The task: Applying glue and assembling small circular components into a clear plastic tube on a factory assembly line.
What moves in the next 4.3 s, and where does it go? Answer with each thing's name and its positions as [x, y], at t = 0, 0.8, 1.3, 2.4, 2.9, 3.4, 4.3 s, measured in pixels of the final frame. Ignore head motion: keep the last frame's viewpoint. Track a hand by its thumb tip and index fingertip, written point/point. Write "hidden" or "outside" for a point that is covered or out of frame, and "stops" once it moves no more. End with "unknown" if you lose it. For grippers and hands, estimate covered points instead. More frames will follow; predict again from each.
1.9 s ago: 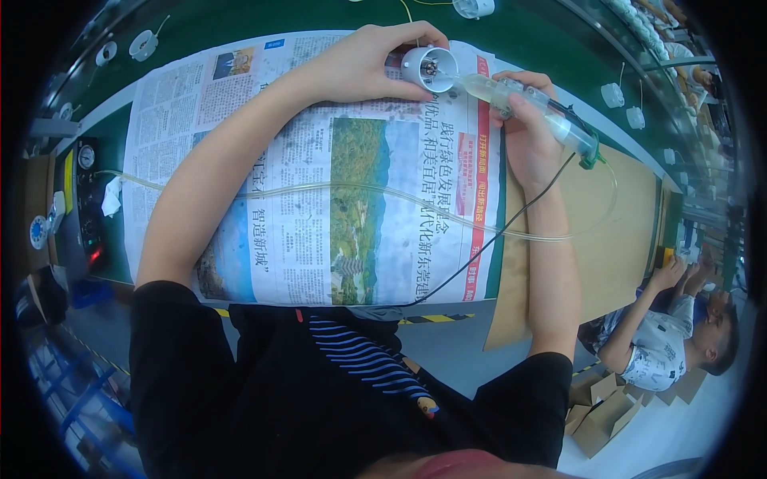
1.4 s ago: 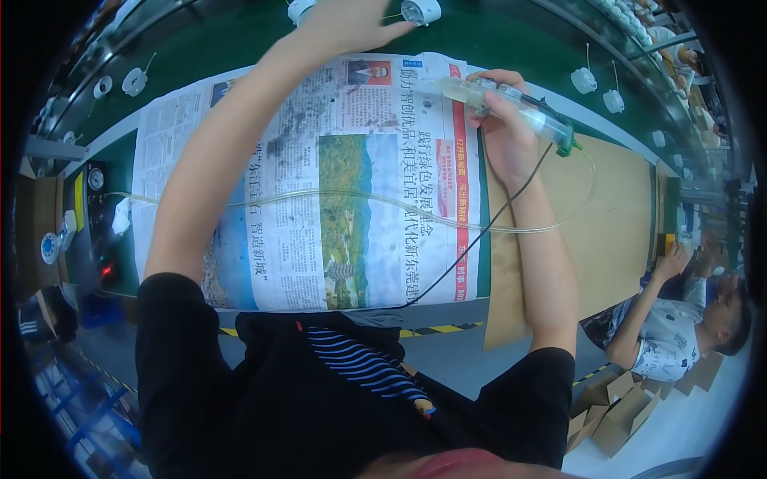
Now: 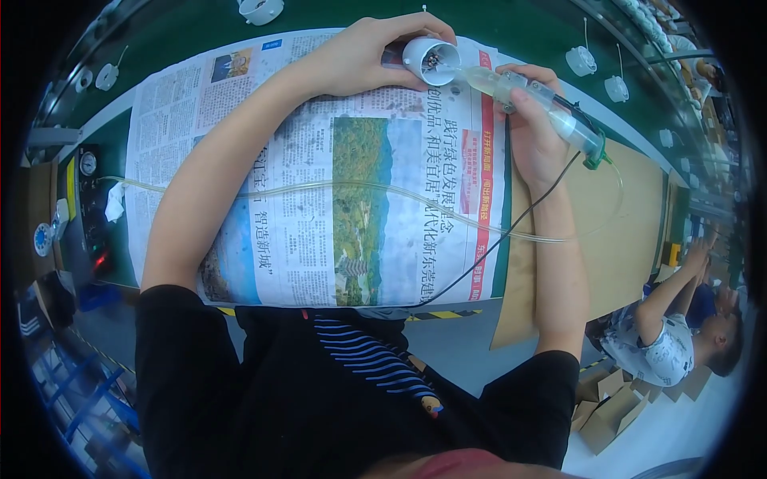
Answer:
white round housing with wire: [431, 60] [431, 59] [150, 32] stops
white round housing with wire: [580, 60] [580, 60] [580, 60] [431, 62] [432, 63] [431, 63] hidden
left hand: [426, 88]/[451, 41] [426, 86]/[449, 42] outside [417, 93]/[447, 50] [421, 95]/[447, 51] [421, 97]/[449, 52] [427, 2]/outside

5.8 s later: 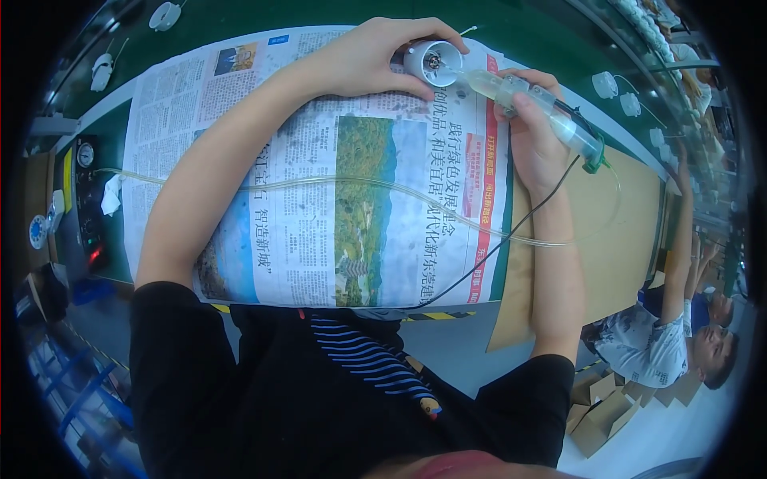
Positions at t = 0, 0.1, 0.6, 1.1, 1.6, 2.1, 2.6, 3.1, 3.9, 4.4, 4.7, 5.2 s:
white round housing with wire: hidden hidden [442, 62] [429, 22] outside outside outside outside outside outside outside outside
white round housing with wire: [605, 85] [605, 85] [605, 85] [605, 85] [605, 85] [605, 85] [605, 85] [605, 85] [605, 85] [605, 85] [605, 85] outside

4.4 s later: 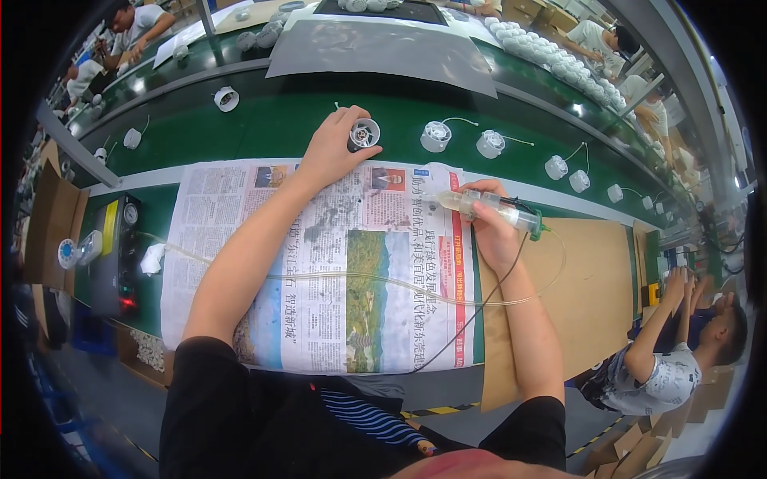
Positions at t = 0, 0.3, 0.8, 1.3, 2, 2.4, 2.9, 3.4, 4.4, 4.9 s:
white round housing with wire: [364, 133] [356, 125] [223, 153] stops
white round housing with wire: [435, 137] [435, 137] [424, 133] [409, 186] [405, 192] [405, 192] [393, 166] [265, 139] stops
white round housing with wire: [490, 144] [490, 144] [490, 144] [490, 144] [490, 144] [490, 144] [490, 144] [376, 141] [413, 188] [412, 188]
left hand: [374, 148]/[365, 119] [367, 133]/[368, 105] [404, 140]/[424, 127] [405, 206]/[419, 167] [412, 216]/[422, 169] [412, 216]/[421, 169] [402, 188]/[406, 147] [364, 141]/[394, 118] [408, 209]/[419, 169] [406, 209]/[415, 169]

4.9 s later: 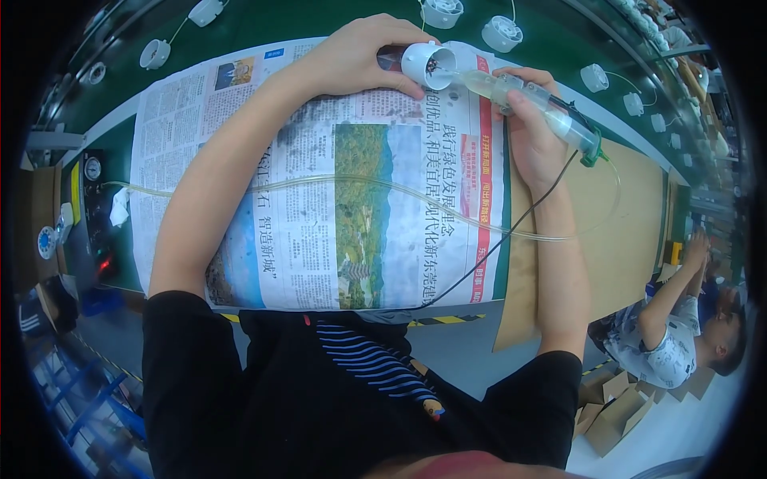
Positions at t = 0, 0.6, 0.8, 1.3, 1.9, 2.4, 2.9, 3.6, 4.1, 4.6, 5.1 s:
white round housing with wire: [428, 65] [428, 65] [428, 66] [429, 66] hidden hidden hidden hidden hidden [195, 10] [195, 10]
white round housing with wire: [441, 10] [441, 10] [441, 10] [441, 10] [344, 7] [396, 17] [425, 64] [427, 65] [373, 7] hidden hidden
white round housing with wire: [502, 34] [502, 34] [502, 34] [502, 34] [502, 34] [502, 34] [502, 34] [502, 34] [426, 10] [348, 0] [429, 68]
left hand: [417, 97]/[430, 48] [420, 97]/[430, 49] [419, 96]/[430, 49] [420, 96]/[433, 47] outside [402, 42]/[397, 3] [416, 91]/[426, 45] [421, 93]/[432, 42] [376, 28]/outside outside [420, 92]/[453, 50]
right hand: [511, 93]/[510, 75] [514, 91]/[513, 73] [513, 92]/[513, 73] [511, 93]/[512, 74] [528, 90]/[521, 72] [534, 94]/[528, 74] [512, 93]/[508, 73] [507, 94]/[506, 73] [524, 90]/[523, 70] [530, 94]/[525, 76] [519, 94]/[520, 75]

